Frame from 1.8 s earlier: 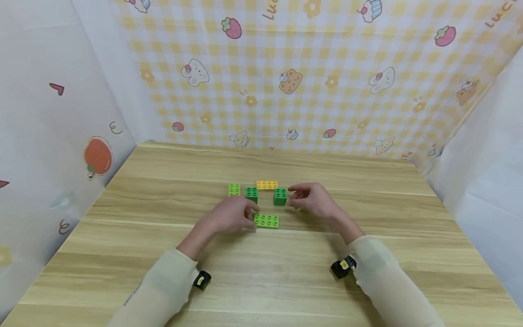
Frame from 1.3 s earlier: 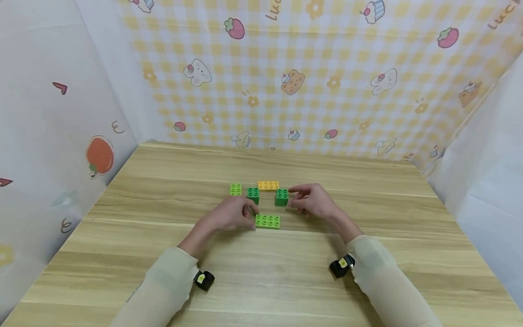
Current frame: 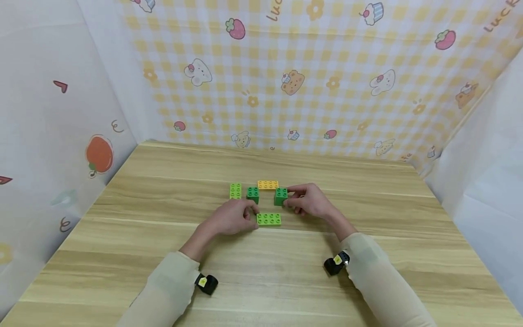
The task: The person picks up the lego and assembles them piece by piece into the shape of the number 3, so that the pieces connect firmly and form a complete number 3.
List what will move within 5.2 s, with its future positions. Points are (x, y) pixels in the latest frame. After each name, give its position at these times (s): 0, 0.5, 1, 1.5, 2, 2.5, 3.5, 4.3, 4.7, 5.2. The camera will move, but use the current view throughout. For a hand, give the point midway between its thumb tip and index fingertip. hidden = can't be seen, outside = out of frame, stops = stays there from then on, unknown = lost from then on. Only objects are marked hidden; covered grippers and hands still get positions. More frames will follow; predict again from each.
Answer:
dark green 2x2 lego brick: (281, 196) (281, 196) (281, 197) (279, 200) (278, 204) (277, 208) (275, 210) stops
right hand: (282, 197) (282, 196) (282, 198) (280, 200) (279, 205) (278, 207) (276, 210) stops

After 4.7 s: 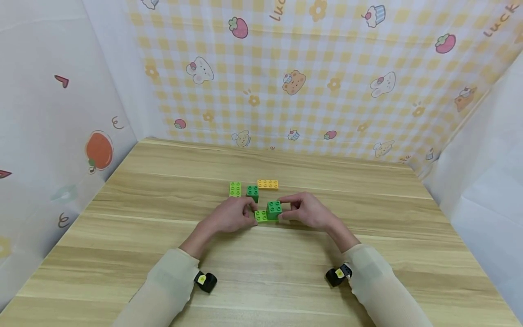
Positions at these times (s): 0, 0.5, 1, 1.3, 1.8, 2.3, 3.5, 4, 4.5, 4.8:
left hand: (254, 219) (254, 219) (253, 220) (253, 220) (253, 220) (253, 220) (231, 196) (230, 199) (231, 199) (229, 203)

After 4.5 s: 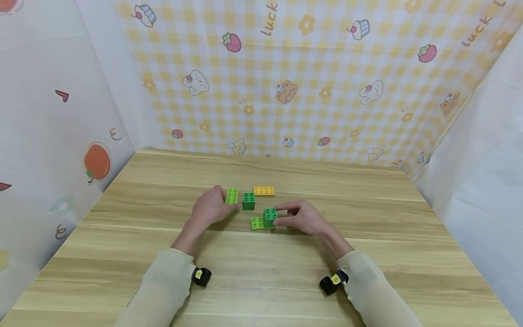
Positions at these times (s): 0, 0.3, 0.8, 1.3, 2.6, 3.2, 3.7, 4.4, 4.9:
lime green 2x4 lego plate: (232, 196) (232, 196) (231, 195) (233, 190) (248, 188) (255, 194) (261, 201) (263, 209) (265, 210)
left hand: (227, 205) (226, 209) (223, 206) (222, 197) (237, 193) (243, 198) (248, 206) (252, 212) (252, 214)

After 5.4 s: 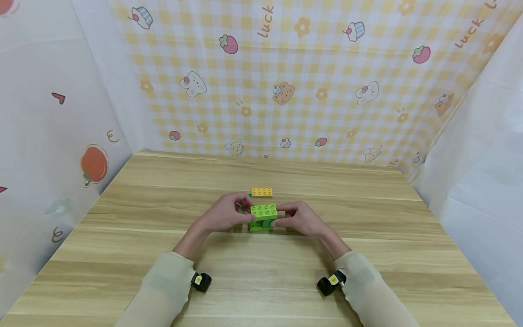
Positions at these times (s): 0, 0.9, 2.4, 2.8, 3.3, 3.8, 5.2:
left hand: (252, 216) (252, 216) (251, 216) (251, 216) (251, 216) (251, 216) (241, 201)

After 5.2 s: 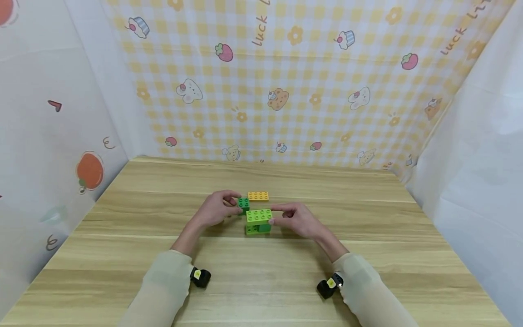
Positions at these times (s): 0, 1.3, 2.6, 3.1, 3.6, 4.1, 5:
dark green 2x2 lego brick: (243, 204) (243, 204) (246, 201) (249, 199) (250, 198) (252, 198) (258, 198)
left hand: (238, 205) (238, 205) (241, 201) (243, 199) (244, 197) (246, 197) (252, 199)

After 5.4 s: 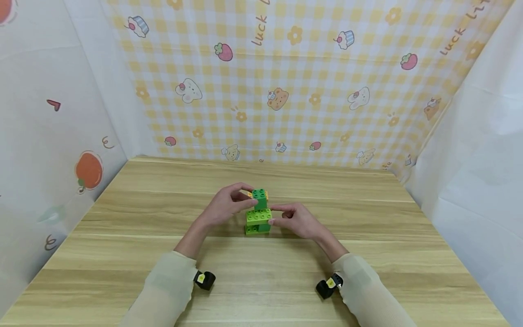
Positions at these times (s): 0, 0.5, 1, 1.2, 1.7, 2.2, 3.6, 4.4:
left hand: (253, 198) (256, 199) (258, 203) (259, 204) (260, 205) (261, 206) (261, 209) (261, 213)
right hand: (265, 216) (265, 215) (265, 215) (265, 215) (265, 216) (265, 216) (265, 217) (266, 203)

